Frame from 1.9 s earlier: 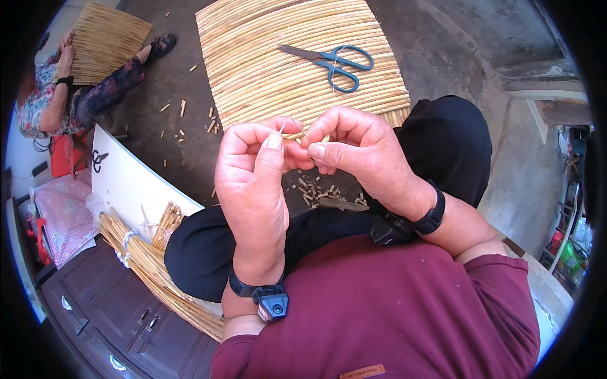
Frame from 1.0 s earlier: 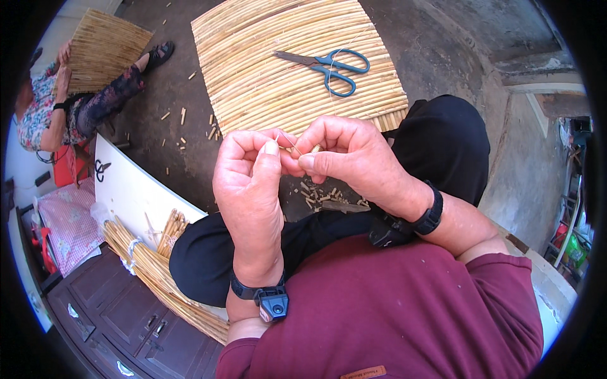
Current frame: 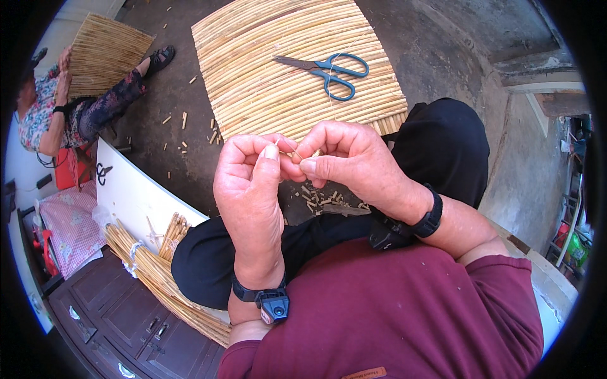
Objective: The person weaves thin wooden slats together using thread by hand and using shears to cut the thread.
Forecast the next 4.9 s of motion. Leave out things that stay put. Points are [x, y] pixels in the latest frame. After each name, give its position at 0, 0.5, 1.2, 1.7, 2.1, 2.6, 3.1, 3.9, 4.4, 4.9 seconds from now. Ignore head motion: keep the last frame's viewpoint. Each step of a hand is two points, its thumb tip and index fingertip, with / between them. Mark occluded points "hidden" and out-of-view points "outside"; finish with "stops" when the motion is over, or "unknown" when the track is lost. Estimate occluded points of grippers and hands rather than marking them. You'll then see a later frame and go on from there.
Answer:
metal sewing needle: [297, 156] [298, 157] [306, 141] [300, 135] [333, 90] [303, 127] [297, 156] stops
white thread: [277, 142] [279, 142] [287, 137] [312, 168] [308, 177] [318, 241] [276, 142] stops
left hand: [272, 146]/[273, 145] [272, 144]/[274, 143] [279, 142]/[285, 141] [301, 148]/[302, 152] [307, 151]/[303, 153] outside [266, 146]/[269, 146] stops
right hand: [301, 161]/[300, 162] [300, 165]/[301, 165] [314, 150]/[312, 145] [317, 145]/[318, 136] [337, 107]/[338, 115] [313, 145]/[307, 140] [304, 158]/[300, 152] [296, 160]/[297, 159] stops

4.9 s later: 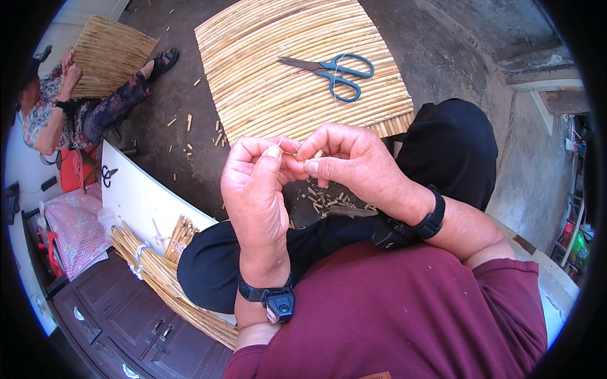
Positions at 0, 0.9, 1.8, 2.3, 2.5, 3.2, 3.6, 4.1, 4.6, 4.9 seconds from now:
metal sewing needle: [299, 156] [298, 157] [301, 151] [308, 141] [313, 148] [337, 176] [335, 175] [355, 187] [406, 163] [554, 199]
white thread: [280, 143] [280, 143] [288, 135] [309, 142] [311, 144] [323, 172] [323, 141] [347, 120] [389, 177] [448, 176]
right hand: [302, 165]/[302, 160] [303, 165]/[302, 164] [308, 158]/[304, 156] [317, 136]/[311, 129] [318, 143]/[317, 139] [326, 131]/[333, 135] [326, 128]/[316, 126] [365, 115]/[367, 97] [411, 172]/[416, 162] [543, 196]/[536, 187]

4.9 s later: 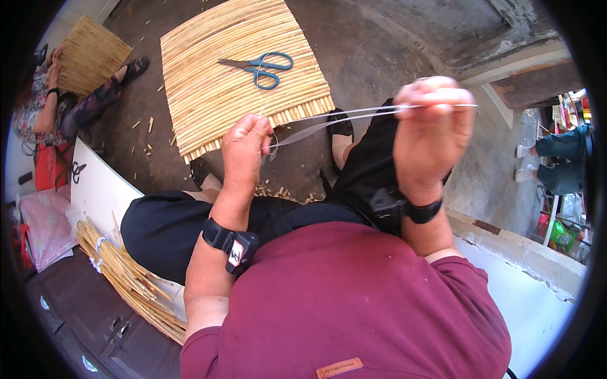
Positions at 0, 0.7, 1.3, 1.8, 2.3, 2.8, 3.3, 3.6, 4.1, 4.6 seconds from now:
metal sewing needle: [455, 105] [506, 104] [325, 122] [217, 150] hidden hidden hidden hidden hidden hidden
white thread: [332, 119] [344, 128] [279, 141] [219, 159] [242, 126] [232, 154] [244, 133] [248, 127] [251, 130] [246, 141]
left hand: [265, 115]/[271, 128] [237, 148]/[239, 158] [208, 148]/[213, 155] [201, 146]/[207, 147] [220, 150]/[221, 152] [228, 138]/[232, 142] [222, 131]/[248, 136] [234, 135]/[246, 137] [245, 140]/[255, 144] [243, 141]/[246, 146]
right hand: [435, 103]/[425, 100] [518, 110]/[509, 100] outside [223, 160]/[223, 158] [261, 102]/[265, 101] [238, 146]/[244, 144] [252, 111]/[259, 117] [252, 115]/[261, 121] [258, 106]/[266, 113] [249, 137]/[240, 129]

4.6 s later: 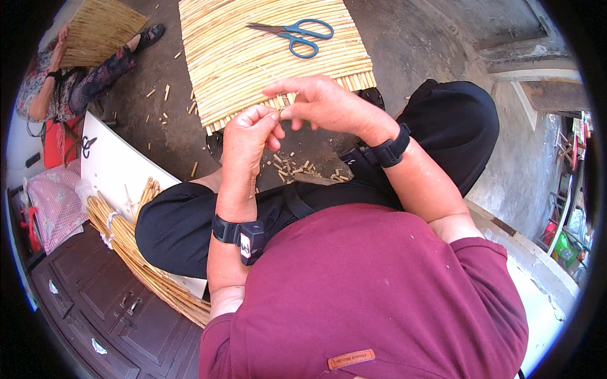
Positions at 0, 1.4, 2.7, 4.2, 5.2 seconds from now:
white thread: [281, 114] [231, 180] [288, 112] stops
left hand: [276, 113]/[280, 118] [78, 194]/[83, 191] [278, 105]/[279, 105] [283, 117]/[287, 120] [284, 115]/[286, 116]
right hand: [285, 110]/[275, 100] [312, 170]/[310, 171] [290, 121]/[285, 102] [301, 103]/[303, 100] [298, 114]/[300, 112]

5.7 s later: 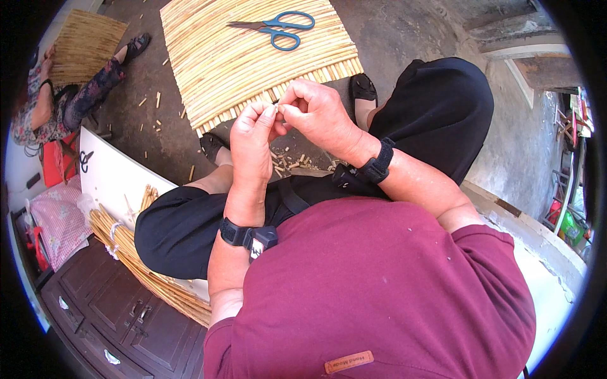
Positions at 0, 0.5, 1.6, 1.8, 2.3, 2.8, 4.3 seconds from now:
white thread: [277, 108] [280, 112] [278, 111] [279, 111] [281, 106] [285, 113] [304, 99]
left hand: [271, 107]/[277, 110] [271, 107]/[275, 110] [273, 111]/[274, 108] [275, 112]/[275, 110] [272, 106]/[278, 109] [264, 111]/[266, 102] [267, 88]/[266, 85]
right hand: [283, 110]/[288, 108] [283, 108]/[283, 107] [284, 110]/[285, 110] [286, 112]/[286, 111] [288, 105]/[289, 108] [289, 108]/[288, 111] [295, 84]/[298, 91]

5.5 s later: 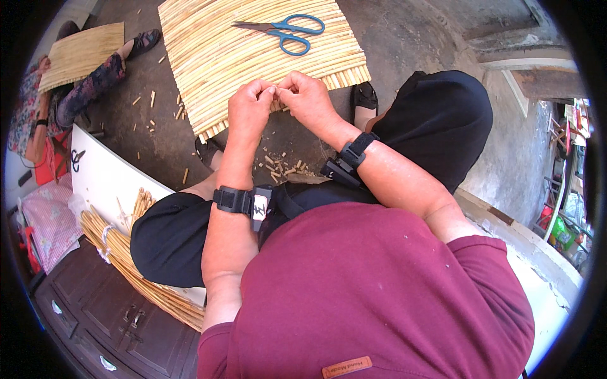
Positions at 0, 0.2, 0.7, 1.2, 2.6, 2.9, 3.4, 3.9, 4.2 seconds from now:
white thread: [276, 91] [275, 90] [278, 92] [281, 104] [286, 107] [283, 108] [286, 107] [283, 105] [281, 114]
left hand: [271, 90]/[271, 89] [268, 87]/[270, 88] [268, 87]/[267, 84] [272, 96]/[271, 93] [251, 104]/[245, 102] [255, 101]/[249, 102] stops
right hand: [277, 89]/[282, 92] [277, 87]/[283, 90] [282, 88]/[285, 88] [281, 92]/[280, 96] [293, 99]/[294, 98] [293, 111]/[297, 114] [292, 105]/[301, 115] [294, 107]/[302, 117] [289, 120]/[294, 131]

